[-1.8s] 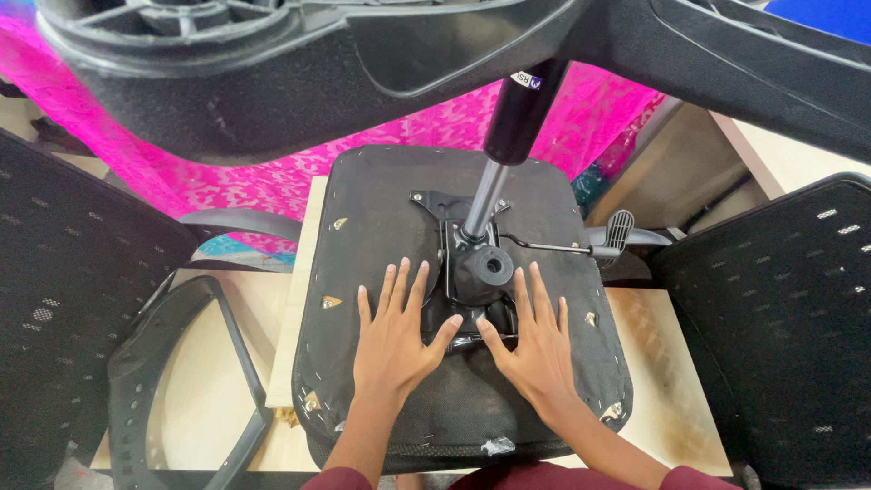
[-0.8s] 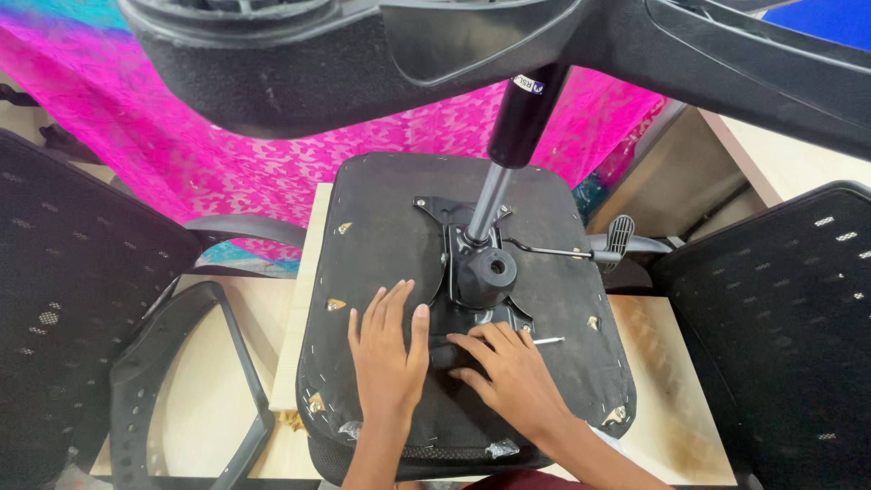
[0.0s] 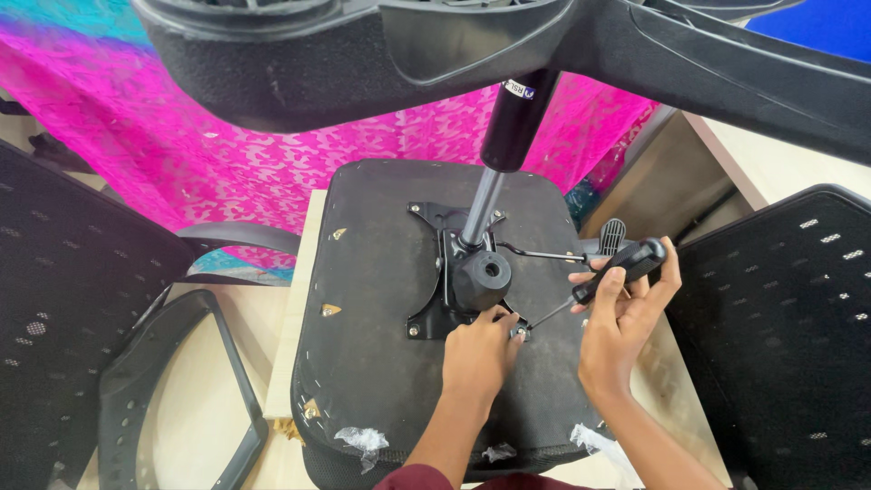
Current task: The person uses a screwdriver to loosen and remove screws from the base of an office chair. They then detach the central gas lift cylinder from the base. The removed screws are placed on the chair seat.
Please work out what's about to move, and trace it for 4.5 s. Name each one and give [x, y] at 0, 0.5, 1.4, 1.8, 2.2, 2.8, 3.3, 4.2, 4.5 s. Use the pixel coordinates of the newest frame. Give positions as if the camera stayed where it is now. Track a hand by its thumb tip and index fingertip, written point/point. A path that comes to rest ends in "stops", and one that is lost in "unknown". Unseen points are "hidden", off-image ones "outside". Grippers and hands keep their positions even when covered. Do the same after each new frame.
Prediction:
black-handled screwdriver: [599, 283] [575, 289] [579, 295] [577, 290] stops
right hand: [613, 271]/[661, 240] [577, 275]/[625, 241] [588, 275]/[632, 245] [592, 271]/[612, 239] [593, 262]/[607, 232] [582, 266]/[600, 236] [587, 260]/[597, 230] [594, 256]/[607, 220] [590, 255]/[601, 225]

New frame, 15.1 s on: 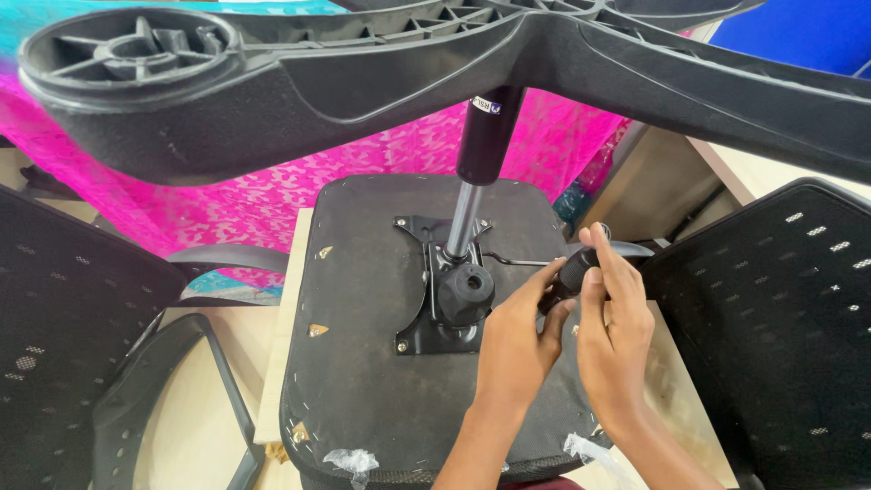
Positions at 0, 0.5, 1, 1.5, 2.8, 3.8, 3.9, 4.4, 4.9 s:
left hand: [572, 305]/[560, 262] [569, 304]/[553, 262] [566, 307]/[549, 262] [573, 305]/[546, 255] [571, 303]/[563, 257] [559, 311]/[551, 267] [564, 314]/[543, 263] [563, 321]/[541, 265] [555, 324]/[543, 279]
right hand: [588, 276]/[596, 234] [573, 271]/[593, 230] [565, 274]/[584, 234] [569, 276]/[594, 232] [582, 272]/[596, 231] [568, 274]/[583, 239] [574, 275]/[587, 234] [586, 283]/[594, 237] [590, 281]/[589, 238]

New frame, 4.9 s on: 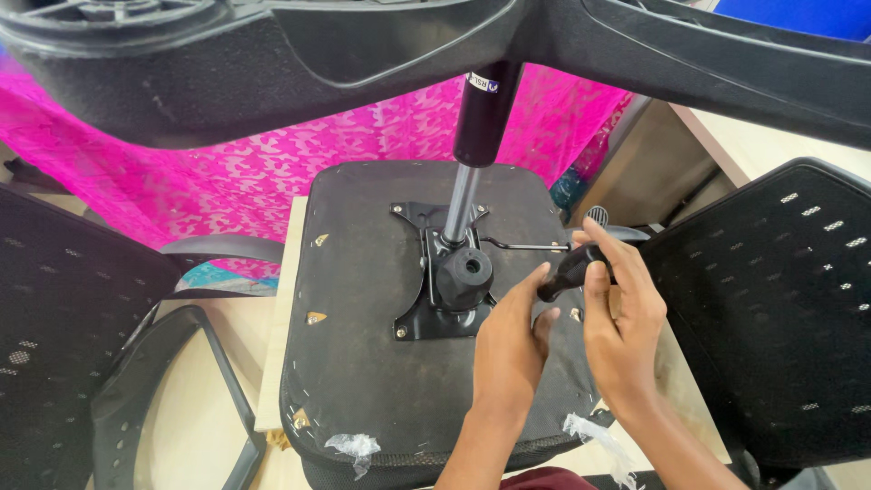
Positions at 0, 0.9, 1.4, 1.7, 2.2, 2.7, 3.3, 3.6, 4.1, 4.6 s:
left hand: [554, 311]/[542, 266] [517, 337]/[514, 317] [513, 334]/[511, 312] [513, 334]/[508, 312] [510, 332]/[506, 311] [513, 329]/[510, 318] stops
right hand: [590, 266]/[588, 223] [584, 253]/[599, 215] [595, 250]/[593, 215] [598, 250]/[607, 209] [586, 256]/[589, 221] [575, 260]/[585, 223] [578, 260]/[588, 217] [579, 259]/[590, 219] [584, 264]/[587, 225] [583, 265]/[593, 227]

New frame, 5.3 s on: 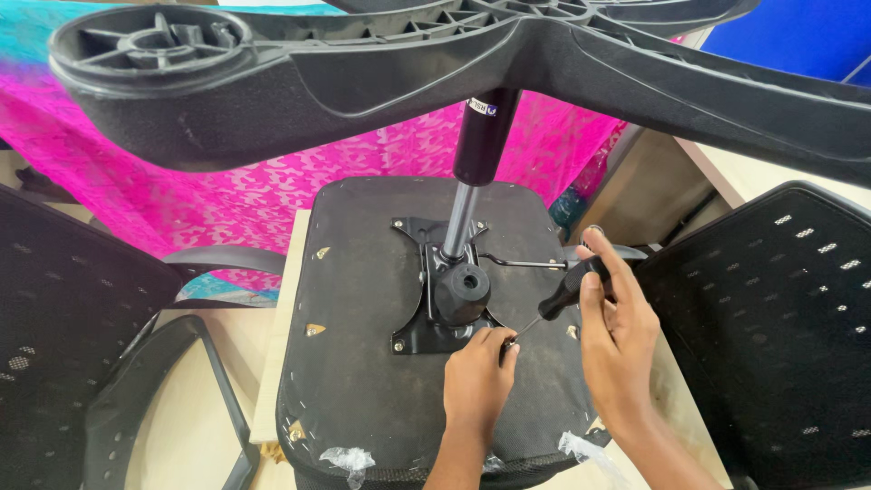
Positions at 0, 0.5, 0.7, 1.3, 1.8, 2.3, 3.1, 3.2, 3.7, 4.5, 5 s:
right hand: [585, 281]/[593, 235] [560, 283]/[578, 245] [575, 277]/[592, 231] [566, 278]/[576, 245] [564, 281]/[575, 248] [575, 277]/[598, 232] [576, 284]/[596, 236] [577, 290]/[589, 245] [569, 284]/[581, 248] [570, 284]/[580, 252] [576, 276]/[584, 237]

